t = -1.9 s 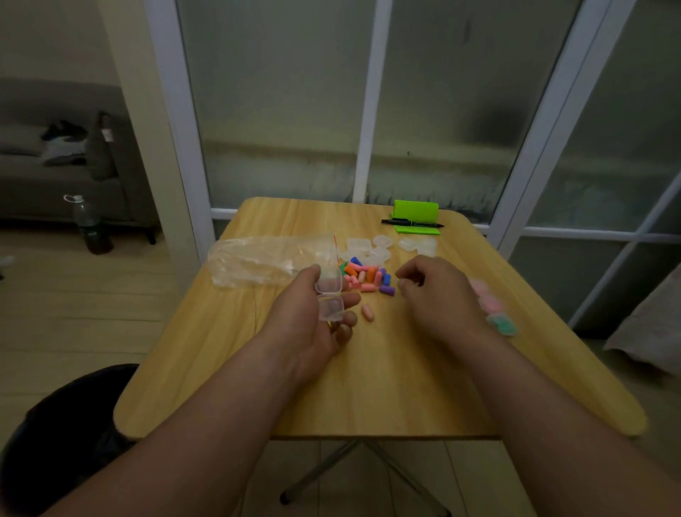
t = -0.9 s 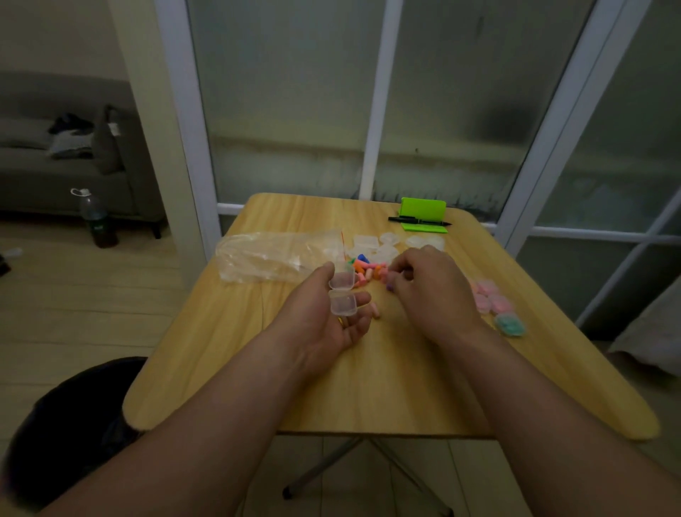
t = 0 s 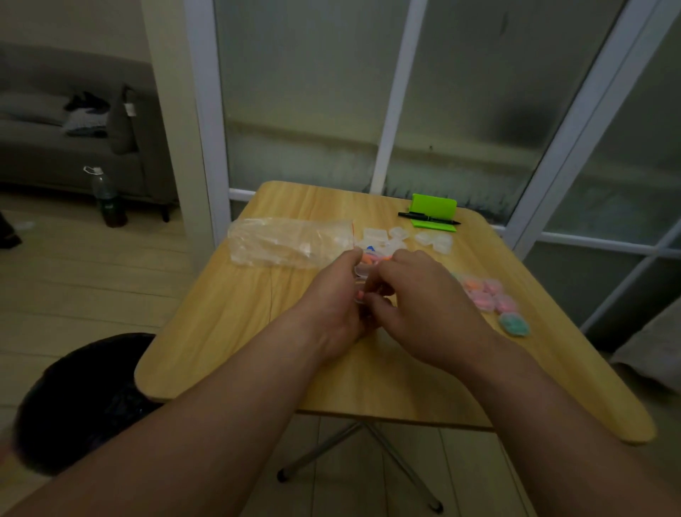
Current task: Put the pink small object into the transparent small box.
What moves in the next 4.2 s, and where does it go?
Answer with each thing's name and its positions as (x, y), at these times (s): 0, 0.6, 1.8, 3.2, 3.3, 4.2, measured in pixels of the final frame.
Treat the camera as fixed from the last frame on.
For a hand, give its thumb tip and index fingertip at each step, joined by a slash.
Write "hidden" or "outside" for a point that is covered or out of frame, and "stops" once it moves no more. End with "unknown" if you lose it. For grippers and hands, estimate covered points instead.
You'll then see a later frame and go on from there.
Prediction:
transparent small hinged box: (362, 281) (353, 275) (368, 284) (361, 290) (362, 291) (389, 296)
pink foam earplug: (363, 295) (349, 290) (366, 299) (362, 298) (363, 300) hidden
pink foam earplug: hidden hidden (391, 267) (361, 291) (363, 292) hidden
left hand: (364, 254)/(393, 272) (344, 250)/(379, 266) (363, 258)/(396, 271) (354, 246)/(393, 270) (364, 255)/(394, 274) (396, 294)/(413, 279)
right hand: (366, 291)/(371, 290) (399, 262)/(397, 247) (395, 270)/(398, 267) (360, 296)/(361, 282) (360, 304)/(364, 288) (387, 302)/(382, 272)

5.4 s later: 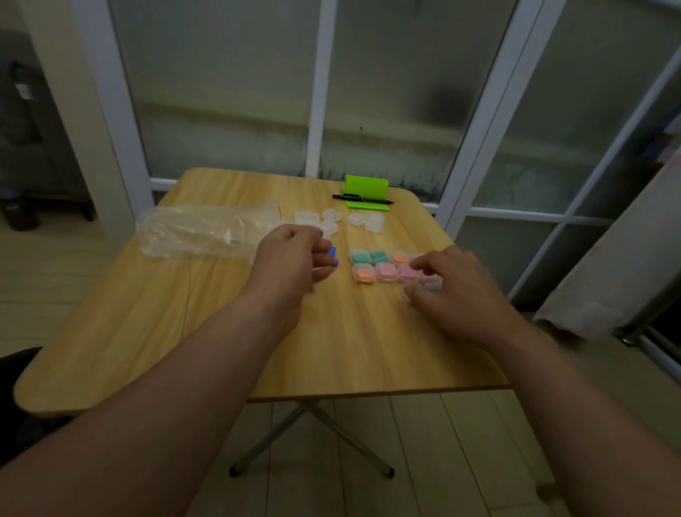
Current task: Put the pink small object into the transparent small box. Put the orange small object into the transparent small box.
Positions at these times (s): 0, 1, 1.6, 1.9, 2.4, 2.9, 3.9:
transparent small hinged box: (328, 228) (333, 225) (327, 215) (311, 252) (318, 265) (311, 277) (301, 289)
left hand: (315, 238)/(322, 238) (245, 191)/(260, 198) (281, 221)/(290, 228) (310, 252)/(311, 246) (321, 270)/(322, 261) (313, 273)/(320, 272) (300, 249)/(329, 286)
right hand: (406, 283)/(408, 263) (340, 234)/(330, 217) (321, 209)/(327, 216) (313, 240)/(313, 253) (320, 258)/(318, 265) (310, 272)/(316, 282) (318, 244)/(309, 256)

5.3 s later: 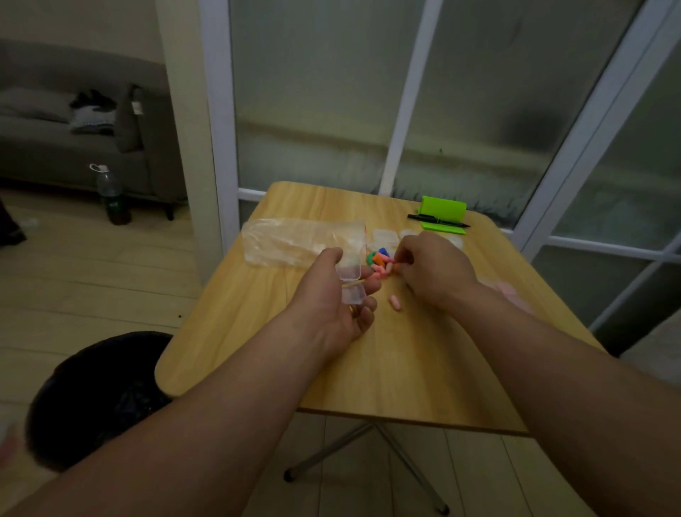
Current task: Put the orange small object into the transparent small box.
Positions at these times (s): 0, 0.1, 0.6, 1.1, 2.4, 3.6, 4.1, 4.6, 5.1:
transparent small hinged box: (352, 285) (352, 285) (370, 289) (372, 290) (351, 282) (378, 291) (384, 294) stops
orange foam earplug: (397, 268) (398, 265) (412, 273) (378, 303) (353, 296) (382, 309) (387, 313) (396, 317) (391, 306)
orange foam earplug: (379, 260) (379, 260) (379, 260) hidden hidden (405, 279) (386, 304) (396, 309) (392, 301)
left hand: (341, 253)/(376, 274) (343, 252)/(378, 275) (365, 259)/(397, 281) (380, 264)/(414, 271) (342, 251)/(376, 269) (380, 263)/(411, 275) (398, 270)/(414, 272) (406, 274)/(426, 284) (400, 281)/(420, 283)
right hand: (400, 259)/(397, 258) (402, 260)/(400, 258) (420, 277)/(419, 271) (384, 303)/(383, 296) (376, 258)/(369, 249) (410, 281)/(412, 278) (392, 304)/(390, 295) (403, 279)/(394, 267) (387, 314)/(392, 282)

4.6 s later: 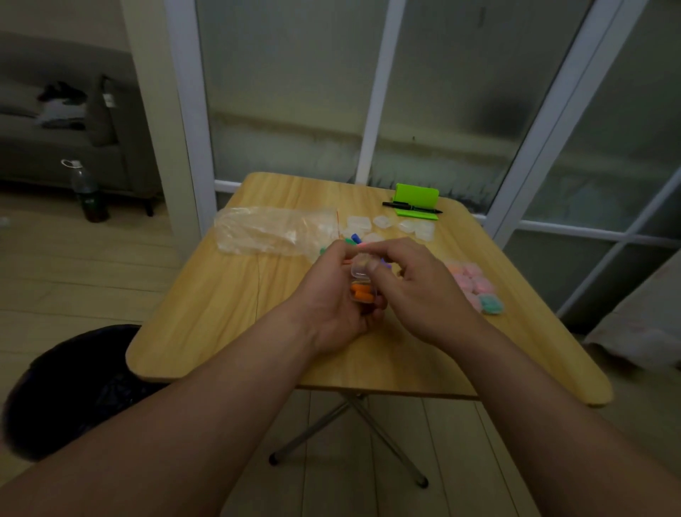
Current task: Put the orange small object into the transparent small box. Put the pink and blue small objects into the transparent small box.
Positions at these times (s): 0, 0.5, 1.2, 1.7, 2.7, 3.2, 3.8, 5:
transparent small hinged box: (362, 281) (357, 280) (359, 279) (399, 284) (446, 297) (449, 302) stops
transparent small hinged box: (372, 239) (372, 239) (372, 239) (372, 239) (372, 239) (372, 239) (375, 239) (398, 269)
left hand: (370, 255)/(390, 264) (364, 261)/(386, 264) (370, 284)/(382, 267) (397, 288)/(409, 273) (373, 254)/(381, 252) (322, 221)/(333, 228) (312, 218)/(322, 222) (390, 260)/(395, 264)
right hand: (367, 260)/(359, 249) (352, 293)/(357, 262) (358, 300)/(360, 258) (395, 291)/(393, 265) (439, 287)/(444, 273) (405, 240)/(404, 234) (373, 238)/(388, 238) (415, 260)/(407, 258)

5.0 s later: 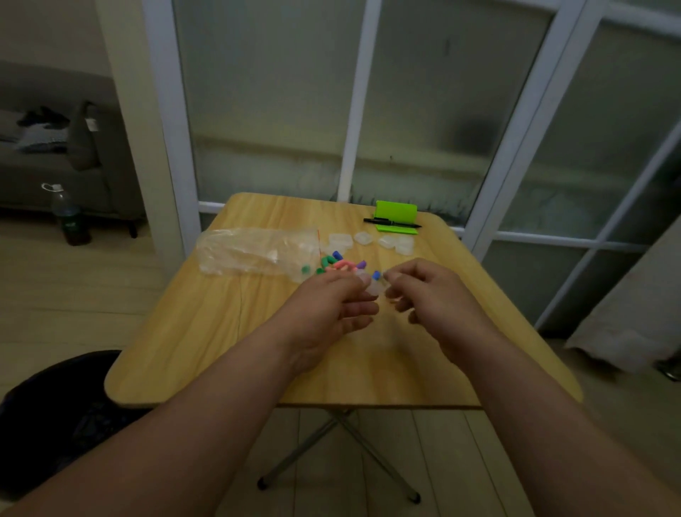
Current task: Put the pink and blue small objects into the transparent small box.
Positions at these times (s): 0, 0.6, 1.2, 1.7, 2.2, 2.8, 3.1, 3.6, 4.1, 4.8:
transparent small hinged box: (375, 285) (380, 289) (367, 294) (356, 296) (359, 318) (293, 282) (298, 282) (320, 285) (343, 287) (323, 282)
pale pink foam earplug: (345, 300) (345, 300) (345, 300) (345, 300) (345, 300) (345, 300) (344, 304) (356, 280) (340, 306) (320, 299)
left hand: (367, 276)/(373, 280) (374, 278)/(375, 272) (370, 292)/(378, 286) (351, 289)/(352, 286) (367, 293)/(386, 313) (288, 253)/(320, 271) (289, 256)/(322, 273) (313, 263)/(346, 276) (337, 260)/(367, 272) (317, 254)/(356, 272)
right hand: (392, 276)/(384, 274) (378, 268)/(375, 271) (368, 283)/(371, 292) (372, 281)/(369, 280) (374, 288)/(364, 290) (373, 278)/(369, 280) (341, 297)/(350, 299) (356, 279)/(361, 275) (341, 306)/(342, 304) (322, 298)/(326, 287)

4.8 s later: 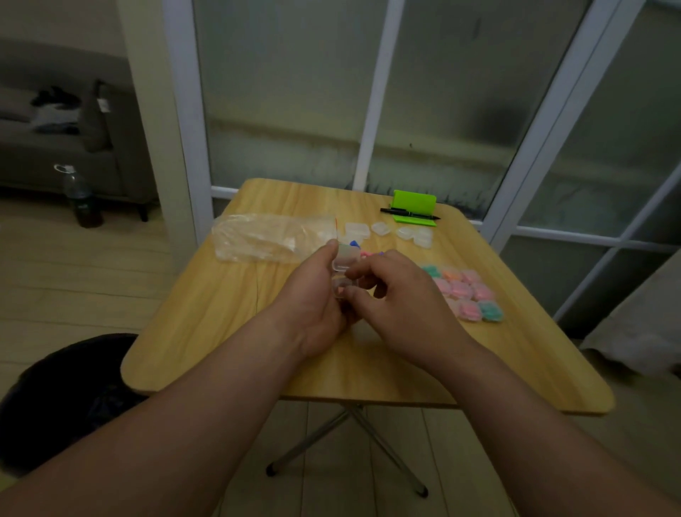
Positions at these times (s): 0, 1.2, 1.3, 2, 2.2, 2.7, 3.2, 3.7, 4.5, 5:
transparent small hinged box: (344, 272) (325, 266) (326, 266) (340, 277) (359, 282) (363, 288) (353, 283) (369, 293) (385, 297) (394, 300)
pale pink foam earplug: (342, 290) (327, 282) (327, 283) (339, 293) (358, 298) (355, 299) (352, 301) (367, 307) hidden hidden
pale pink foam earplug: hidden (359, 260) (359, 260) (395, 278) (395, 277) (362, 293) (352, 293) (366, 301) hidden hidden
left hand: (338, 242)/(377, 262) (312, 236)/(347, 256) (311, 236)/(346, 256) (328, 247)/(363, 269) (347, 250)/(386, 271) (361, 257)/(389, 264) (345, 255)/(377, 277) (363, 273)/(389, 279) (393, 303)/(404, 279) (394, 297)/(408, 289)
right hand: (344, 288)/(348, 277) (359, 259)/(355, 253) (358, 258)/(357, 253) (399, 279)/(396, 274) (397, 276)/(400, 275) (370, 293)/(363, 282) (445, 233)/(432, 237) (384, 274)/(367, 269) (381, 309)/(380, 274) (385, 307)/(389, 267)

